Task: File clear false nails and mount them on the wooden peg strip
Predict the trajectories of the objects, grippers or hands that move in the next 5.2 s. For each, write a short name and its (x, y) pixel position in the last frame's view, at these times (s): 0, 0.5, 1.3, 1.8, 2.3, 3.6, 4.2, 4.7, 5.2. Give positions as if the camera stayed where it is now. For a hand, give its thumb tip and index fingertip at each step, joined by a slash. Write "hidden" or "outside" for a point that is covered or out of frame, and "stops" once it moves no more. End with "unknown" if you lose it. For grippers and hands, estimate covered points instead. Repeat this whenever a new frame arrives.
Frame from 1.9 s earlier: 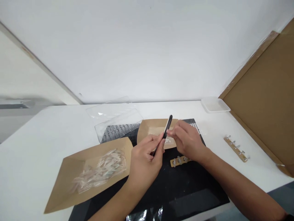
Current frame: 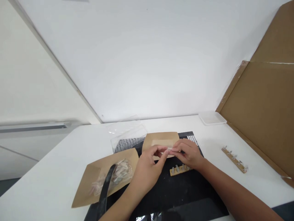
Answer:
clear false nail: (169, 149) (170, 152) (169, 152) (189, 159) (193, 162) stops
left hand: (169, 150)/(169, 150) (171, 152)/(169, 149) (170, 153)/(166, 152) (171, 157)/(176, 159) (172, 162)/(179, 150) (177, 171)/(178, 163) (177, 169)/(178, 163) (176, 171)/(177, 166) (177, 172)/(177, 163)
right hand: (171, 152)/(175, 153) (168, 162)/(174, 157) (166, 165)/(169, 152) (190, 172)/(188, 157) (193, 175)/(192, 161) (192, 170)/(193, 166) (192, 163)/(194, 168) (191, 167)/(191, 166) (194, 176)/(194, 161)

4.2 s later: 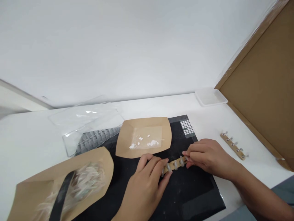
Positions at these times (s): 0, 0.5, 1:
right hand: (187, 160)/(190, 164) (186, 165)/(186, 162) (190, 178)/(190, 157)

